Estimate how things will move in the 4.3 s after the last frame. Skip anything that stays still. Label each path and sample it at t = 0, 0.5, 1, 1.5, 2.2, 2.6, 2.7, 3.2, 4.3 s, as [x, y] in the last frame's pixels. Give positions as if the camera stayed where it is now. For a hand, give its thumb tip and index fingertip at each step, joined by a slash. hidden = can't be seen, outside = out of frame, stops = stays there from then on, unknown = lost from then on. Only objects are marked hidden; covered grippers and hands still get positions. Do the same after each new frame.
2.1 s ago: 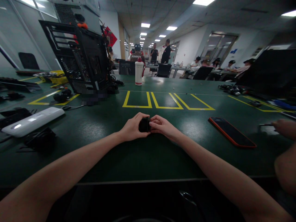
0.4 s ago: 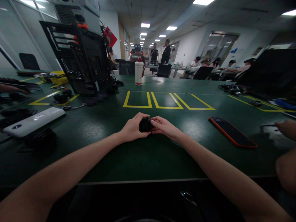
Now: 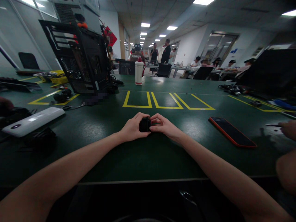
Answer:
right hand: [150, 129]/[151, 121] [151, 123]/[151, 122] [151, 121]/[151, 123] [151, 121]/[151, 121] [151, 119]/[151, 122] [151, 126]/[152, 122] [151, 126]/[151, 121] [151, 125]/[152, 122] [151, 124]/[152, 121]

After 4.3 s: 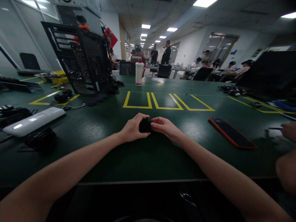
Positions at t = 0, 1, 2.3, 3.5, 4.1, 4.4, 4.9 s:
left hand: [149, 133]/[150, 118] [149, 134]/[150, 118] [149, 134]/[149, 118] [149, 134]/[150, 118] [149, 134]/[150, 118] [149, 134]/[150, 119] [147, 129]/[146, 113]
right hand: [151, 124]/[152, 121] [152, 130]/[152, 122] [151, 127]/[151, 121] [151, 130]/[152, 123] [151, 128]/[151, 122] [150, 132]/[152, 124] [153, 136]/[149, 124]

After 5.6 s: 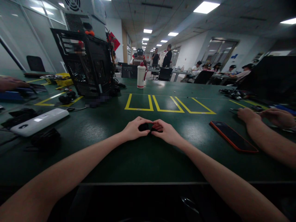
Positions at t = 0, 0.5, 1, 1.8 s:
small black cooling fan: [146, 128] [148, 131] [149, 133] [121, 145]
left hand: [149, 132]/[152, 122] [153, 139]/[153, 128] [157, 140]/[153, 130] [127, 152]/[131, 145]
right hand: [152, 133]/[152, 126] [150, 137]/[151, 128] [151, 131]/[151, 130] [152, 135]/[150, 133]

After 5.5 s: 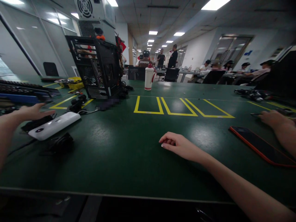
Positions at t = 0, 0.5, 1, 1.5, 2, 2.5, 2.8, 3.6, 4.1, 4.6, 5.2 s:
small black cooling fan: [38, 123] [49, 117] [70, 106] [165, 132] [161, 135] [162, 136] [162, 135] [161, 137] [163, 139] stops
right hand: [163, 145]/[160, 144] [164, 146]/[161, 145] [162, 143]/[160, 142] [162, 138]/[164, 131] [165, 140]/[162, 133] [166, 141]/[162, 136] [165, 143]/[162, 131] [165, 141]/[165, 135] [166, 143]/[167, 136] [166, 138]/[166, 135] [167, 141]/[169, 136]

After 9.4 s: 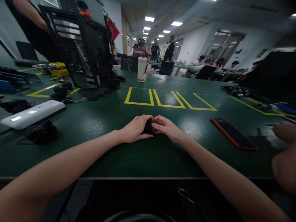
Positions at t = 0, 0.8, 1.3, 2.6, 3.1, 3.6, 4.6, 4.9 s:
right hand: [152, 125]/[152, 123] [153, 129]/[154, 123] [153, 126]/[153, 123] [153, 126]/[153, 122] [153, 125]/[154, 123] [153, 131]/[155, 124] [153, 127]/[152, 122] [152, 129]/[155, 125]

